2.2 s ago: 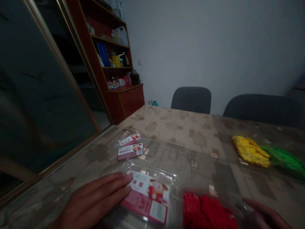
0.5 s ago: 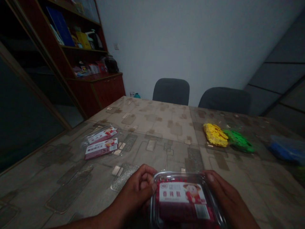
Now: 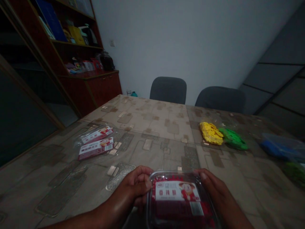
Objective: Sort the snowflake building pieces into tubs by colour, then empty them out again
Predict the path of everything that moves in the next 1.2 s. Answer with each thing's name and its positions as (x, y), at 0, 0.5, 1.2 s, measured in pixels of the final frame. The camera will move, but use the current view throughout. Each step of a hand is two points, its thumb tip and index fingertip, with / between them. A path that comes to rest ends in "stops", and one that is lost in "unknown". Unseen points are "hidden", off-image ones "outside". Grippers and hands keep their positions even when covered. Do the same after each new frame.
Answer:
left hand: (154, 183)/(154, 181) (157, 181)/(153, 178) (159, 174)/(153, 177)
right hand: (200, 172)/(191, 177) (199, 168)/(195, 182) (196, 168)/(198, 183)

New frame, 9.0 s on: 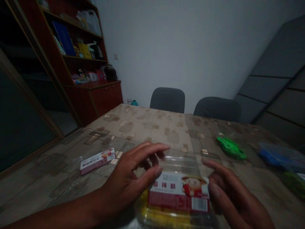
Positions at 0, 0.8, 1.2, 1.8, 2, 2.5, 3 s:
clear lid with red and white label: (178, 190) (168, 199) (169, 197) (168, 196) (169, 196) (168, 197) (172, 198)
left hand: (158, 168)/(167, 152) (147, 177)/(152, 173) (151, 172)/(148, 168) (151, 173)/(148, 169) (150, 174)/(148, 170) (154, 174)/(154, 175) outside/(174, 190)

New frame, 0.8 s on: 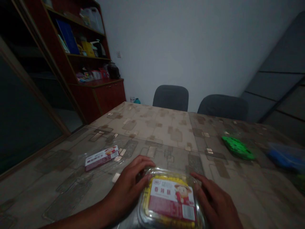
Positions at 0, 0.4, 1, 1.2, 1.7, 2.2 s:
left hand: (151, 175)/(156, 171) (154, 170)/(152, 167) (154, 172)/(151, 167) (154, 172)/(151, 168) (158, 172)/(158, 173) outside/(179, 189)
right hand: (196, 186)/(190, 175) (195, 181)/(189, 175) (195, 177)/(186, 175) (195, 175)/(186, 174) (194, 176)/(184, 182) (194, 177)/(183, 181)

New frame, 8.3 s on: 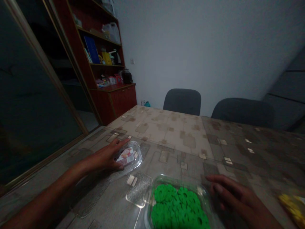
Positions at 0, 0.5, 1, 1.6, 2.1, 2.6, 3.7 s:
clear tub of green snowflake pieces: (178, 207) (178, 207) (180, 213) (177, 212) (179, 214) (180, 216) (181, 216)
clear lid with brown and white label: (123, 160) (135, 168) (180, 205) (177, 205) (180, 206) stops
left hand: (124, 164)/(129, 139) (141, 148)/(148, 142) (174, 179)/(185, 170) (159, 173)/(155, 180) (160, 176)/(155, 183) (159, 177)/(156, 183) (159, 178)/(159, 179)
right hand: (213, 186)/(205, 181) (217, 183)/(205, 179) (207, 203)/(201, 190) (208, 196)/(199, 189) (205, 182)/(200, 195) (203, 183)/(201, 197) (188, 173)/(198, 186)

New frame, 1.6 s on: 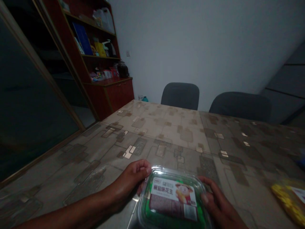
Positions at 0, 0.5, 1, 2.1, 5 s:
left hand: (155, 167)/(151, 175) (156, 170)/(151, 177) (154, 171)/(152, 178) (155, 173)/(155, 174) (145, 213)/(150, 175)
right hand: (204, 189)/(195, 182) (201, 175)/(196, 188) (199, 176)/(196, 190) (184, 167)/(194, 179) unknown

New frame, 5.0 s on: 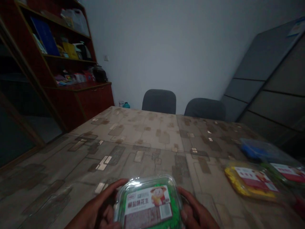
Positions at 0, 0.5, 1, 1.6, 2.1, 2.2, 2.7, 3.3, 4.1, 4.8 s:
clear tub of yellow snowflake pieces: (250, 183) (250, 183) (250, 183) (250, 183) (250, 183) (250, 183) (251, 184) (217, 177) (106, 168) (106, 182)
clear lid with red and white label: (254, 178) (254, 178) (254, 178) (254, 178) (254, 178) (254, 178) (253, 178) (218, 171) (106, 162) (105, 176)
clear tub of green snowflake pieces: (149, 210) (198, 149) (223, 154) (226, 153) stops
clear lid with brown and white label: (148, 205) (200, 143) (227, 147) (230, 148) (230, 148) (230, 148) (230, 148) (230, 148) (230, 148) hidden
left hand: (119, 223)/(127, 183) (187, 149)/(183, 133) unknown

